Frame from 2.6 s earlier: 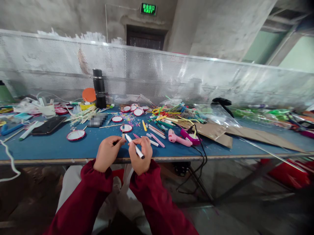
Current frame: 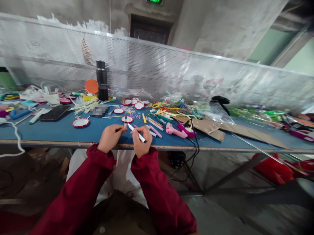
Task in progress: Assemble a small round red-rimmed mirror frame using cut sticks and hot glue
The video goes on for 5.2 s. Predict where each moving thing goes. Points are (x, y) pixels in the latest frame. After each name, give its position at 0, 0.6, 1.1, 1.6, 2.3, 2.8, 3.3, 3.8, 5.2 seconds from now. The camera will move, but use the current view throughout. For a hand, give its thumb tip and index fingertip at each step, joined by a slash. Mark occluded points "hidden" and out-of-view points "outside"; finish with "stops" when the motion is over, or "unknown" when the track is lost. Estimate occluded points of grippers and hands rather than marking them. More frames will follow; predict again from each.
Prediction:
white marker with black end: (137, 133) (137, 133) (141, 132) (140, 126) (137, 126) (140, 127) (139, 128) (135, 131) (135, 131)
right hand: (136, 130)/(134, 133) (136, 130)/(134, 133) (140, 128)/(138, 131) (138, 125)/(136, 121) (136, 126)/(134, 124) (138, 125)/(138, 124) (138, 126)/(137, 127) (134, 128)/(134, 131) (134, 128)/(134, 130)

